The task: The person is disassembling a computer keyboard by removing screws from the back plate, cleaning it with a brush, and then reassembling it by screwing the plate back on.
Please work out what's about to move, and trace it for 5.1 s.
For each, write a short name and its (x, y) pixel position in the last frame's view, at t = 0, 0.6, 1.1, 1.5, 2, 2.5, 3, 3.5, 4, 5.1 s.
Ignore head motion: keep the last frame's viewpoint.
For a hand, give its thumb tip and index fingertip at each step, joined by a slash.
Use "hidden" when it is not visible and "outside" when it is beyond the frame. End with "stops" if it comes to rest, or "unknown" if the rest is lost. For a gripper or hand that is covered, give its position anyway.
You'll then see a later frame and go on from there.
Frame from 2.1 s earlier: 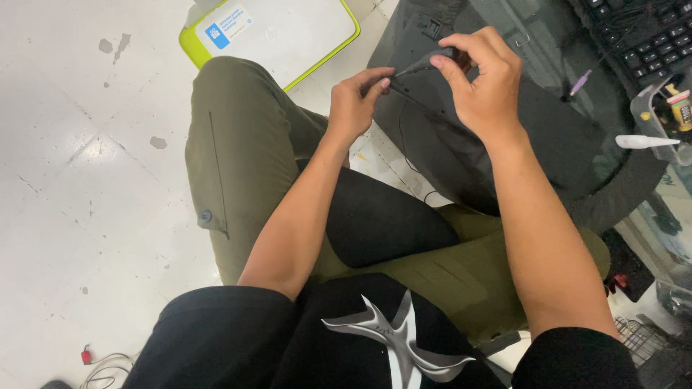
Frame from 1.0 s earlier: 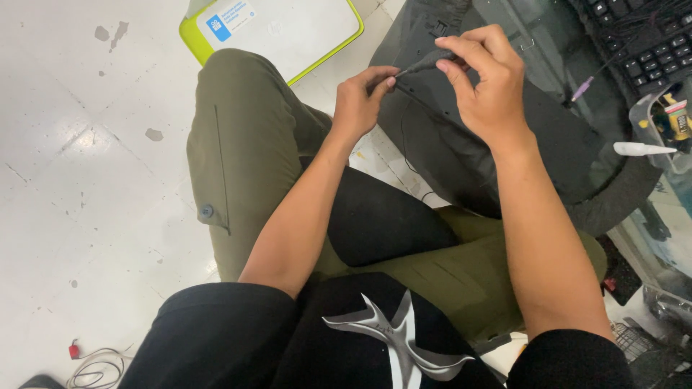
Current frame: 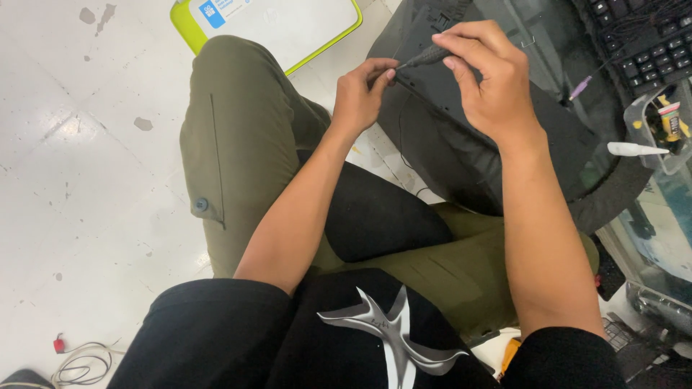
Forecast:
black screwdriver: (428, 56) (422, 53) (420, 54) (420, 47) (421, 47) (418, 46) (414, 53) (412, 52) (408, 58) hidden
left hand: (392, 73)/(398, 65) (396, 78)/(389, 65) (396, 76)/(392, 69) (397, 77)/(392, 68) (399, 78)/(389, 56) (398, 76)/(388, 56) (398, 76)/(389, 58) (397, 76)/(388, 58) (397, 76)/(387, 59) (437, 97)/(432, 71)
right hand: (452, 53)/(436, 40) (428, 50)/(431, 33) (430, 34)/(449, 42) (433, 48)/(427, 29) (440, 37)/(435, 21) (427, 39)/(441, 34) (422, 42)/(443, 38) (418, 41)/(439, 37) (413, 46)/(430, 38) outside

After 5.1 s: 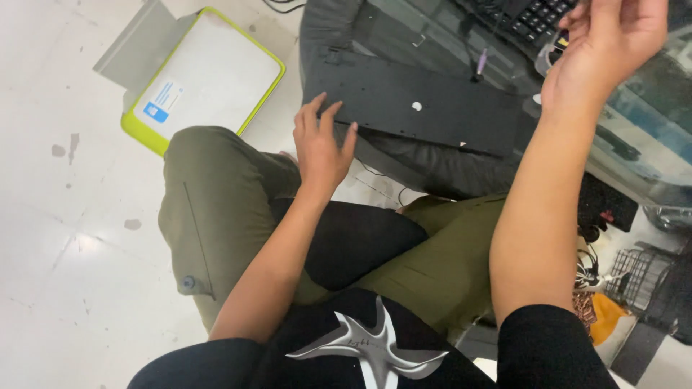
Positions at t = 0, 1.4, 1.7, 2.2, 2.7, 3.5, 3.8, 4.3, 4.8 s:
black screwdriver: hidden hidden hidden hidden hidden hidden (569, 98) (550, 101) (544, 104)
left hand: (354, 123)/(339, 104) (446, 34)/(449, 34) (484, 74)/(493, 67) (483, 104)/(491, 102) (480, 111)/(485, 111) (484, 116)/(487, 110) (481, 119)/(487, 110) stops
right hand: outside (685, 75)/(686, 98) (669, 88)/(674, 107) (597, 161)/(605, 174) (584, 190)/(597, 198) unknown

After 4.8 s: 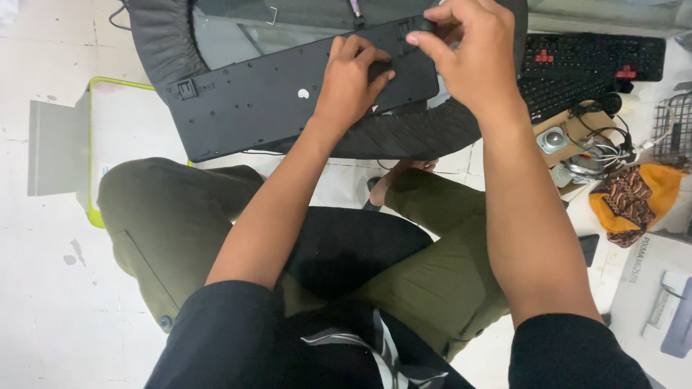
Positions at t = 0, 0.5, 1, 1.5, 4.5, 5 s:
black screwdriver: (423, 36) (410, 41) (405, 40) (406, 42) hidden hidden
left hand: (390, 73)/(385, 56) (391, 80)/(381, 56) (391, 78)/(378, 49) (390, 76)/(376, 50) (375, 51)/(376, 37) (352, 12)/(349, 17)
right hand: (408, 35)/(430, 21) (409, 31)/(414, 22) (404, 39)/(411, 25) (408, 40)/(416, 29) (553, 14)/(572, 1) unknown

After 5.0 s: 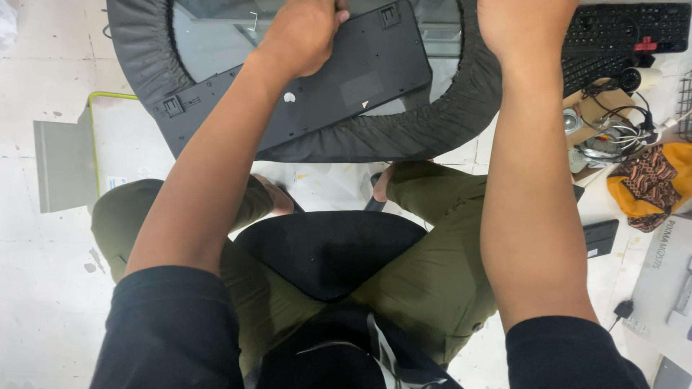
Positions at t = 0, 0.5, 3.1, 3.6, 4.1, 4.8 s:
black screwdriver: hidden hidden (384, 121) (382, 124) (387, 123) (385, 77)
black keyboard with white sticker on its back plate: (294, 90) (294, 90) (294, 98) (290, 98) (288, 99) (275, 108)
left hand: (340, 13)/(338, 18) (293, 49)/(292, 50) unknown

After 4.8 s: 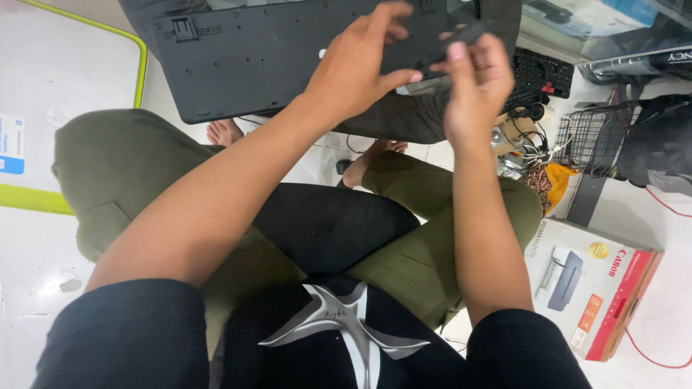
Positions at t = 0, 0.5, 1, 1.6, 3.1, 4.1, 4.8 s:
black screwdriver: (449, 48) (445, 60) (443, 61) (440, 65) (446, 69) (431, 73) (425, 67)
left hand: (417, 80)/(407, 14) (381, 111)/(396, 85) (383, 112)/(398, 86) (383, 111)/(398, 85) (425, 90)/(435, 46) (424, 86)/(442, 42) (416, 85)/(437, 45)
right hand: (455, 46)/(458, 35) (448, 61)/(471, 35) (446, 61)/(467, 37) (436, 67)/(459, 48) (430, 42)/(464, 80) (422, 58)/(457, 73) (429, 73)/(432, 52)

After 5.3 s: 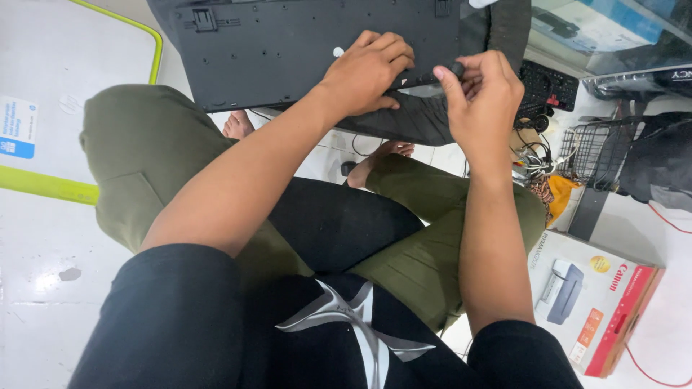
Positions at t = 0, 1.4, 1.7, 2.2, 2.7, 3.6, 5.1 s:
black screwdriver: (454, 71) (472, 65) (470, 53) (469, 28) (489, 1) outside outside
black keyboard with white sticker on its back plate: (320, 50) (353, 73) stops
left hand: (394, 105)/(410, 60) outside outside outside outside outside (354, 19)/(349, 6)
right hand: (439, 67)/(457, 69) (478, 55)/(493, 59) (474, 44)/(489, 47) (475, 16)/(491, 22) outside outside outside

